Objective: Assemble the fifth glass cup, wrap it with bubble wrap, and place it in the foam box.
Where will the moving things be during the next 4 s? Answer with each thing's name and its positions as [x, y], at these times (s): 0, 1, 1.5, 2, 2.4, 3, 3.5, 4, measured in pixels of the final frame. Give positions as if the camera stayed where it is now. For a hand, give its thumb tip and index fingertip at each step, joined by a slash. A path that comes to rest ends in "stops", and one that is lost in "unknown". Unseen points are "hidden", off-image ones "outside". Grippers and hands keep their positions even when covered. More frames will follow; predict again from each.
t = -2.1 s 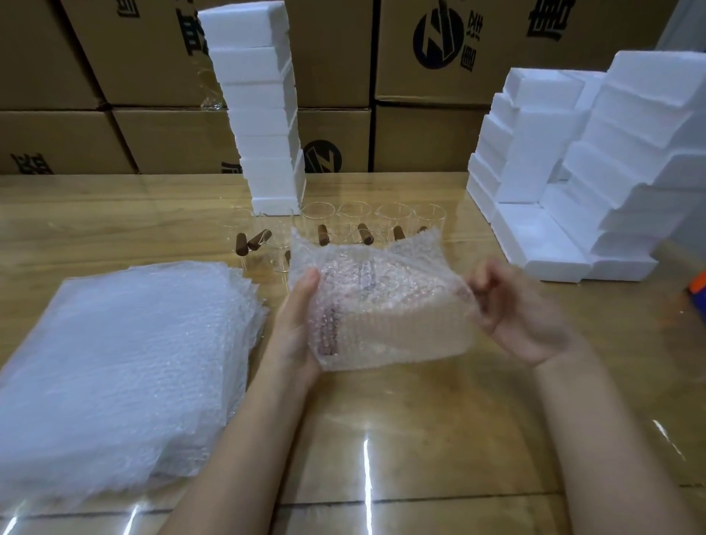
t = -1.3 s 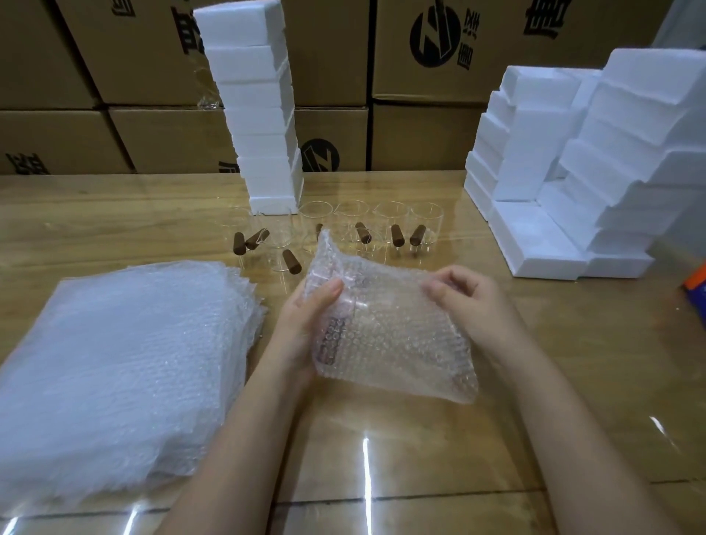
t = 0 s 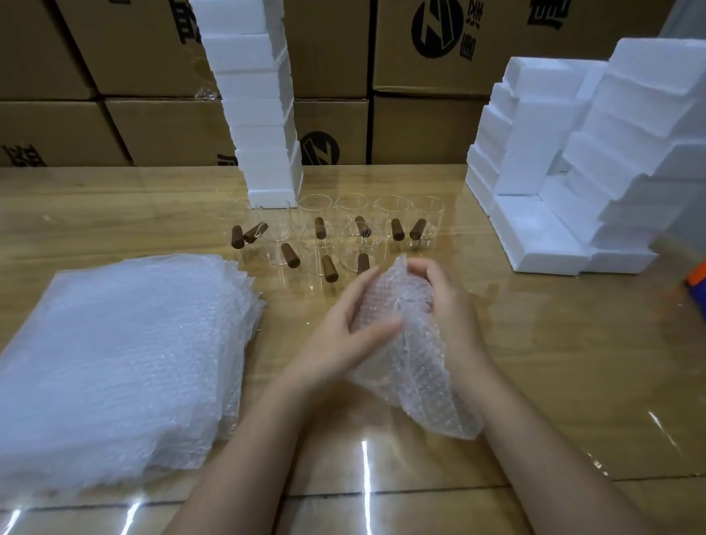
glass cup with wooden handle: [386, 312] [346, 309] [389, 308] [364, 304] [409, 305] [369, 299] [390, 308] [374, 303]
bubble wrap pouch: [406, 342] [350, 305] [391, 302] [366, 301] [415, 294] [374, 294] [392, 305] [375, 298]
left hand: [410, 321]/[395, 266] [350, 297]/[359, 275] [407, 330]/[391, 262] [348, 312]/[368, 264] [395, 304]/[389, 270] [338, 301]/[342, 293] [371, 321]/[365, 268] [373, 304]/[364, 266]
right hand: [414, 274]/[391, 261] [346, 333]/[358, 262] [385, 312]/[407, 272] [369, 314]/[377, 261] [424, 297]/[433, 264] [357, 307]/[386, 267] [397, 315]/[392, 271] [385, 319]/[379, 272]

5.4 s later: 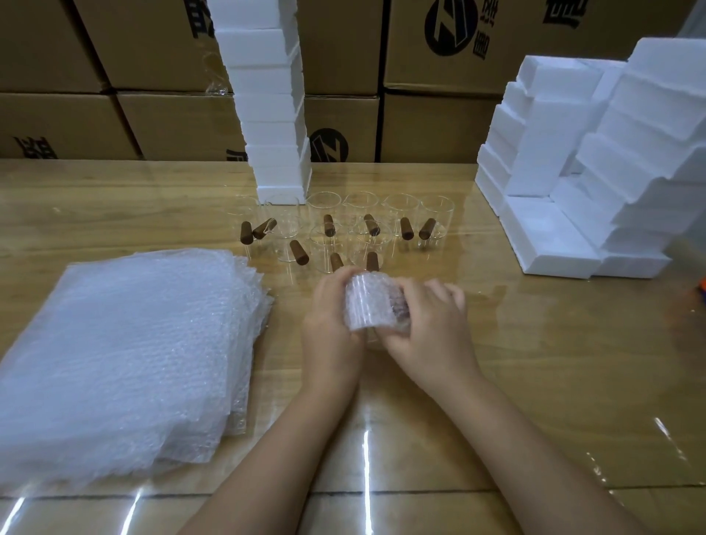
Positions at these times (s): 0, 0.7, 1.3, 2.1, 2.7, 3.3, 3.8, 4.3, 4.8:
glass cup with wooden handle: [375, 303] [388, 302] [401, 313] [370, 315] [374, 322] [374, 324] [369, 338] [372, 330] [363, 327]
bubble wrap pouch: [374, 301] [389, 300] [401, 313] [368, 314] [371, 322] [370, 324] [367, 338] [372, 332] [363, 328]
left hand: [356, 325]/[359, 265] [370, 326]/[371, 264] [402, 338]/[401, 255] [405, 334]/[374, 283] [409, 338]/[387, 294] [406, 336]/[389, 297] [398, 338]/[390, 309] [373, 310]/[376, 300] [365, 297]/[368, 298]
right hand: [370, 320]/[386, 288] [395, 324]/[397, 281] [423, 310]/[403, 273] [386, 300]/[382, 328] [388, 310]/[369, 339] [397, 306]/[365, 325] [364, 340]/[377, 366] [517, 271]/[504, 269] [527, 263]/[545, 251]

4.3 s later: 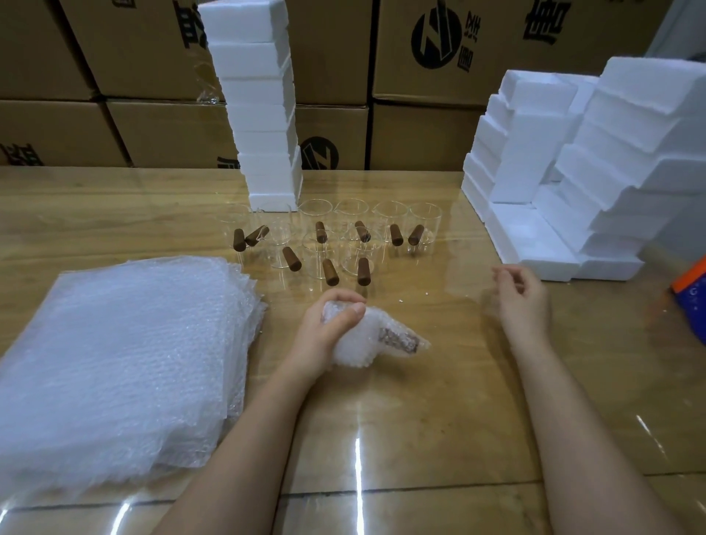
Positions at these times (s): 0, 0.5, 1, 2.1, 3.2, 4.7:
glass cup with wooden handle: [364, 334] [354, 331] [351, 327] [355, 314] [365, 327] [372, 328]
bubble wrap pouch: [364, 335] [355, 332] [351, 328] [355, 314] [363, 327] [372, 328]
white foam box tray: [532, 242] [529, 239] [499, 231] [401, 363] stops
left hand: [365, 314]/[367, 305] [357, 302]/[359, 303] [348, 303]/[352, 295] [374, 314]/[356, 259] [319, 303]/[333, 295] [355, 302]/[376, 285]
right hand: [501, 275]/[489, 274] [510, 267]/[527, 256] [507, 280]/[515, 275] [385, 281]/[405, 316] [388, 299]/[402, 321] [348, 354]/[365, 322]

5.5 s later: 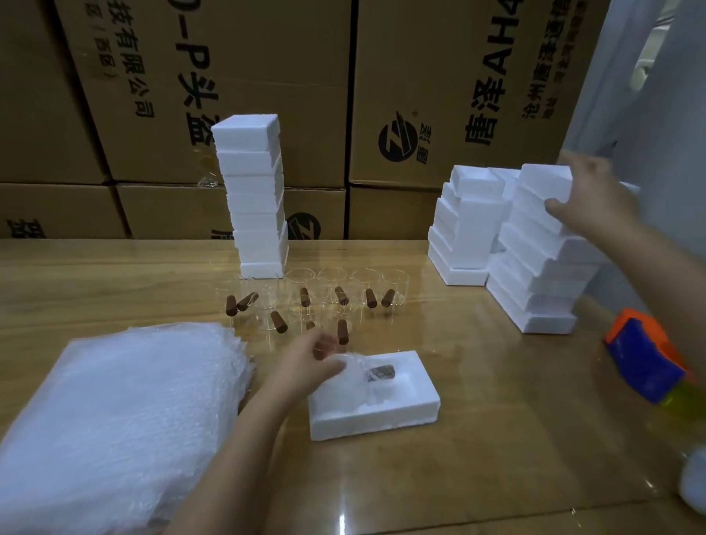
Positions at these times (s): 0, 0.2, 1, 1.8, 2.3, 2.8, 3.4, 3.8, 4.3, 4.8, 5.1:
white foam box tray: [374, 399] [374, 399] [374, 399] [374, 399] [374, 399] [374, 414] [374, 417] [366, 416] [348, 419] [319, 349] [360, 391]
white foam box lid: [568, 185] [567, 186] [386, 286] [376, 367] [375, 367] [375, 367] [376, 367] [374, 363] [358, 365] [359, 330] [359, 324]
left hand: [343, 359]/[343, 344] [309, 352]/[310, 349] [296, 362]/[307, 359] [313, 370]/[312, 367] [313, 369]/[311, 372] [314, 367]/[311, 373] [319, 364]/[322, 384] [329, 362]/[314, 357] [315, 325]/[315, 308] [372, 356]/[338, 345] [344, 344]/[341, 343]
right hand: [549, 202]/[564, 156] [561, 212]/[574, 168] [443, 291]/[435, 285] [410, 336]/[410, 345] [407, 335]/[406, 343] [412, 329]/[406, 327] [401, 348]/[411, 371] [404, 356]/[405, 359] [415, 383]/[390, 382] [397, 358]/[383, 358] [395, 355]/[380, 362]

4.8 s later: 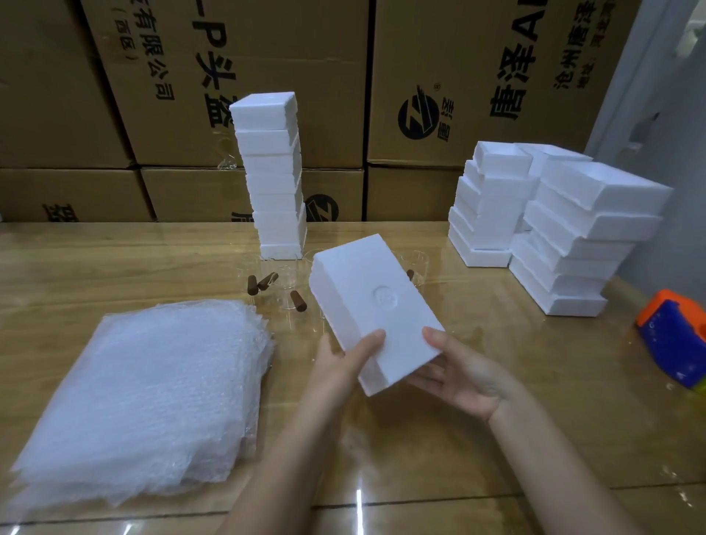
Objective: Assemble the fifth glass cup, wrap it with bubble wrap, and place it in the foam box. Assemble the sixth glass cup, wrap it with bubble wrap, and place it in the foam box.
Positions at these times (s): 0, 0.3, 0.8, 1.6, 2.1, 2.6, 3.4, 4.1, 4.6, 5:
white foam box tray: [340, 320] [382, 362] [389, 257] hidden hidden hidden [321, 250] stops
white foam box lid: [378, 307] [379, 302] [405, 223] hidden hidden hidden [320, 220] stops
glass cup with wooden handle: [360, 298] [360, 298] [360, 298] [360, 298] [360, 298] [360, 298] [360, 298] [361, 306] [370, 313] [384, 330]
left hand: [392, 332]/[357, 323] [363, 321]/[360, 321] [400, 331]/[401, 337] unknown
right hand: [416, 335]/[402, 336] [415, 332]/[399, 340] [433, 241]/[424, 250] unknown

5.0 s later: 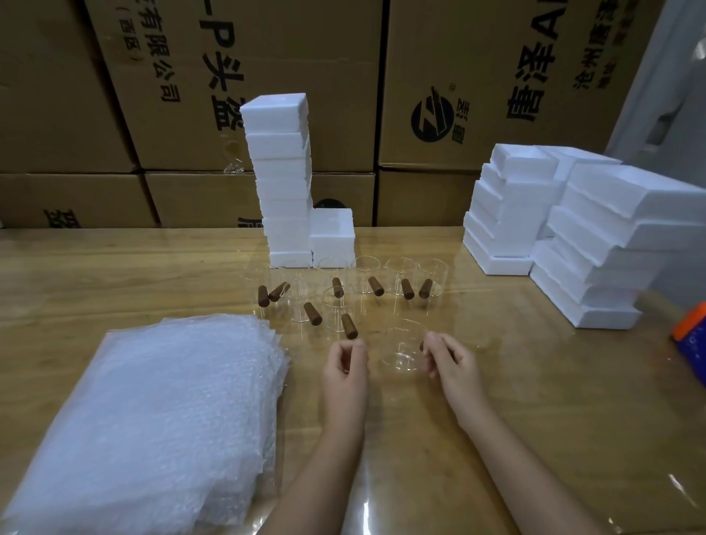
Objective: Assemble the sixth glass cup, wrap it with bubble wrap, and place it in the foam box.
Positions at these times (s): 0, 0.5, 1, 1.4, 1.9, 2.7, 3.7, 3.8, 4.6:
glass cup with wooden handle: [406, 345] [381, 355] [378, 351] [383, 347] [393, 350] [394, 354] [376, 351] [373, 350] [352, 359]
left hand: [362, 341]/[370, 352] [385, 335]/[378, 332] [390, 342]/[374, 325] [392, 342]/[372, 316] [374, 328]/[394, 318] [402, 348]/[379, 348] [352, 325]/[380, 328] [347, 325]/[373, 333] [333, 327]/[364, 336]
right hand: [426, 333]/[422, 358] [421, 332]/[409, 356] [414, 347]/[410, 338] [415, 345]/[403, 370] [390, 350]/[408, 387] [435, 336]/[431, 375] [384, 362]/[392, 386] [391, 361]/[386, 388] [363, 387]/[366, 335]

